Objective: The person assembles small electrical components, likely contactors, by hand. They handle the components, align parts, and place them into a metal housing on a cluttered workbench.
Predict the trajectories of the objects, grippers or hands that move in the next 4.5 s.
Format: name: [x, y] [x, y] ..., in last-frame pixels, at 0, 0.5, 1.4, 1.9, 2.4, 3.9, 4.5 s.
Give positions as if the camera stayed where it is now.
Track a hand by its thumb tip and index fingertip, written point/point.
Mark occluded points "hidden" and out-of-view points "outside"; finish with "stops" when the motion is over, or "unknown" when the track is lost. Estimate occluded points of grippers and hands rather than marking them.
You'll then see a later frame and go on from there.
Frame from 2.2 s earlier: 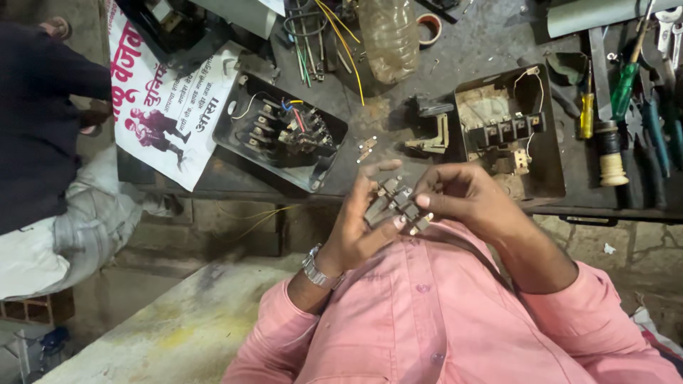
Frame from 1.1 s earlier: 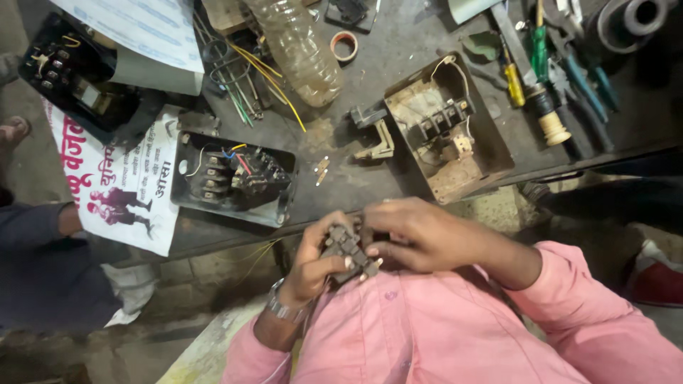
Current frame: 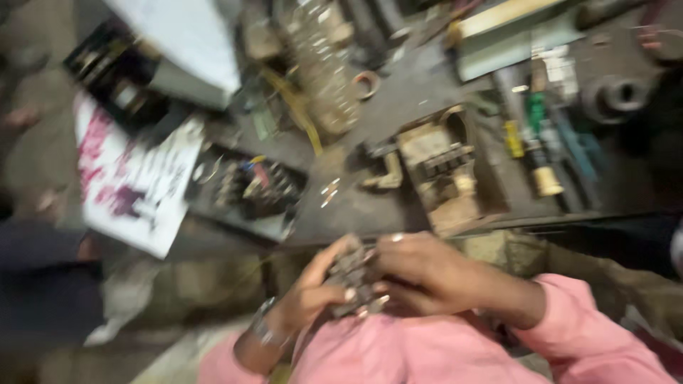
grey contact carrier block: [353, 284] [367, 281] [325, 258] [344, 258] [360, 265] [361, 289] [361, 282]
left hand: [344, 293]/[350, 241] [361, 292]/[370, 259] [322, 267]/[320, 234] [332, 253]/[332, 230] [355, 262]/[350, 237] [351, 283]/[356, 258] [345, 274]/[358, 254]
right hand: [378, 291]/[383, 280] [385, 285]/[389, 285] [389, 208]/[392, 207] [379, 209]/[388, 206] [372, 247]/[372, 242] [385, 282]/[378, 266] [374, 271]/[378, 266]

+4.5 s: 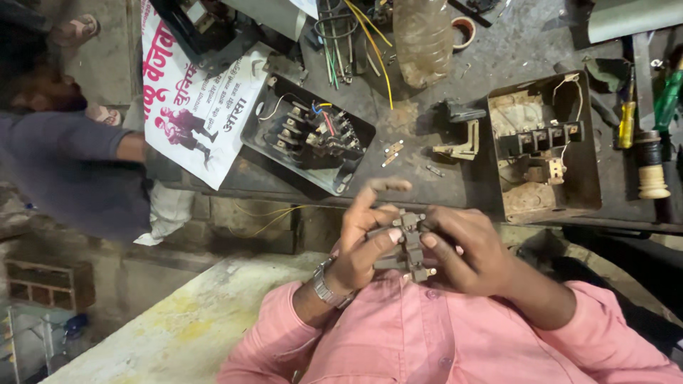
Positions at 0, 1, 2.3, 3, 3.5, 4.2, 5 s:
grey contact carrier block: [409, 246] [359, 249] [367, 254] [381, 251] [377, 262] [380, 267] [346, 252]
tarnished metal contact strip: [424, 227] [457, 174] hidden hidden hidden hidden hidden
left hand: [395, 235]/[410, 217] [348, 229]/[357, 212] [360, 235]/[366, 233] [364, 237]/[374, 228] [371, 239]/[375, 236] [362, 243]/[371, 243] [335, 227]/[343, 227]
right hand: [426, 238]/[430, 234] [450, 183]/[459, 177] [390, 242]/[388, 232] [404, 226]/[401, 209] [400, 246]/[388, 230] [405, 240]/[409, 234] [474, 171]/[485, 170]

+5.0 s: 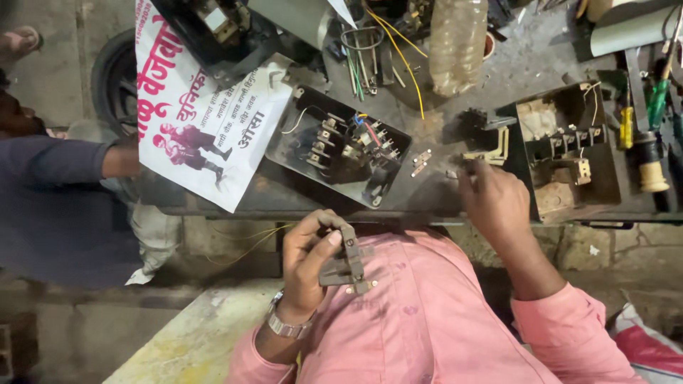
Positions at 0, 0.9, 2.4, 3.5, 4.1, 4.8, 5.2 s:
grey contact carrier block: [349, 259] [370, 258] [389, 265] [382, 267] [375, 265] [378, 273] [378, 273]
shiny copper contact strip: [418, 169] [424, 202] [401, 276] [385, 277] [379, 274] [383, 285] [384, 282]
shiny copper contact strip: [424, 159] [424, 159] [424, 159] [424, 159] [422, 160] [395, 260] [395, 262]
left hand: [337, 234]/[344, 233] [356, 239]/[365, 225] [384, 276]/[378, 220] [371, 246]/[380, 228] [363, 244]/[371, 229] [368, 263]/[380, 234] [370, 261]/[375, 233]
right hand: [462, 174]/[472, 174] [431, 203]/[431, 194] [419, 275]/[417, 272] [432, 168]/[430, 156] [427, 158]/[434, 152] [417, 264]/[412, 256] [413, 264]/[410, 261]

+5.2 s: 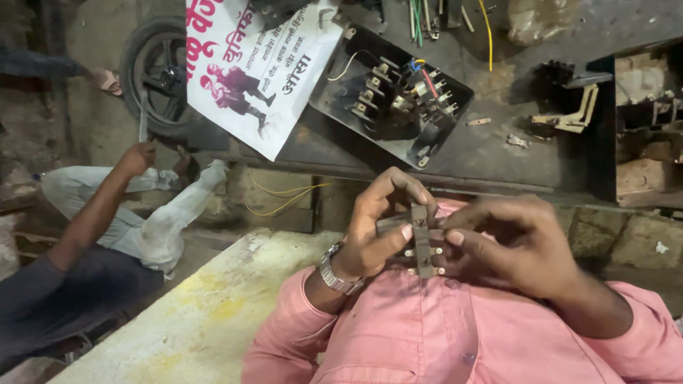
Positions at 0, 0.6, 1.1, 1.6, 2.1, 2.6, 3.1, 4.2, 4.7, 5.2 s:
grey contact carrier block: [419, 241] [423, 243] [424, 242] [437, 240] [444, 234] [428, 243] [426, 236] [441, 231] [446, 238] [451, 246]
shiny copper contact strip: [424, 252] [426, 254] [427, 251] [436, 249] [431, 252] [436, 251] [436, 245] [443, 245] [449, 249] [453, 258]
shiny copper contact strip: [435, 234] [431, 232] [433, 233] [427, 237] [420, 242] [414, 247] [416, 240] [450, 225] [455, 231] [457, 240]
shiny copper contact strip: [479, 122] [479, 122] [479, 122] [479, 122] [479, 122] [479, 122] hidden [460, 208] [462, 212] [463, 217]
left hand: [413, 228]/[421, 199] [413, 231]/[422, 204] [411, 230]/[420, 202] [419, 227]/[429, 203] [413, 225]/[423, 210] [417, 218]/[430, 209] [418, 213]/[430, 204] [429, 206]/[441, 195] [438, 209]/[449, 200] [443, 215]/[456, 209]
right hand: [456, 238]/[452, 234] [452, 260]/[449, 232] [459, 236]/[462, 228] [466, 229]/[472, 220] [478, 207]/[478, 220] [511, 166]/[505, 169] [497, 130]/[504, 118] [477, 217]/[479, 206] [482, 221]/[476, 212] [479, 224]/[483, 214]

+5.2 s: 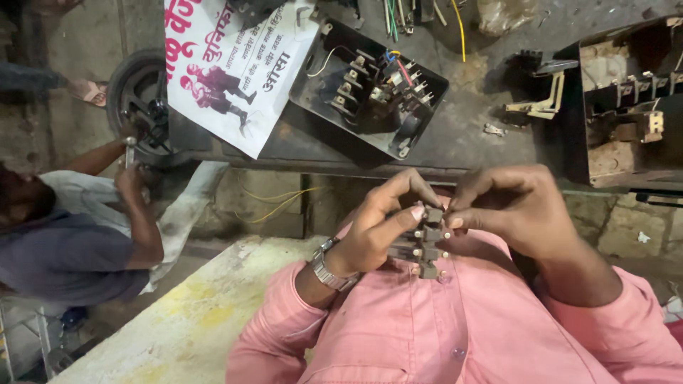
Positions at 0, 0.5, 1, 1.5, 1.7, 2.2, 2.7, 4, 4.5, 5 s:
grey contact carrier block: [429, 242] [429, 238] [458, 204] [589, 251] [513, 183] [442, 156] [409, 146] [448, 157] stops
shiny copper contact strip: [431, 254] [433, 248] [463, 206] [501, 188] [519, 180] [426, 158] [381, 146] [432, 155] stops
shiny copper contact strip: [431, 235] [433, 229] [449, 188] [483, 177] [498, 172] [408, 157] [366, 147] [415, 156] stops
shiny copper contact strip: [441, 212] [434, 209] [446, 169] [474, 167] [488, 166] hidden hidden hidden hidden hidden
left hand: [420, 211]/[433, 205] [416, 208]/[431, 197] [488, 246]/[454, 157] [606, 267]/[602, 200] [560, 219]/[508, 143] [446, 213]/[406, 142] [402, 203]/[367, 140] [451, 209]/[418, 145] [454, 211]/[424, 148] [454, 210]/[423, 150]
right hand: [456, 218]/[460, 209] [492, 169]/[480, 192] [611, 133]/[595, 153] [612, 125]/[605, 144] [546, 147]/[547, 144] [455, 190]/[451, 146] [417, 185]/[420, 151] [460, 187]/[460, 156] [462, 188]/[464, 162] [466, 188]/[465, 161]

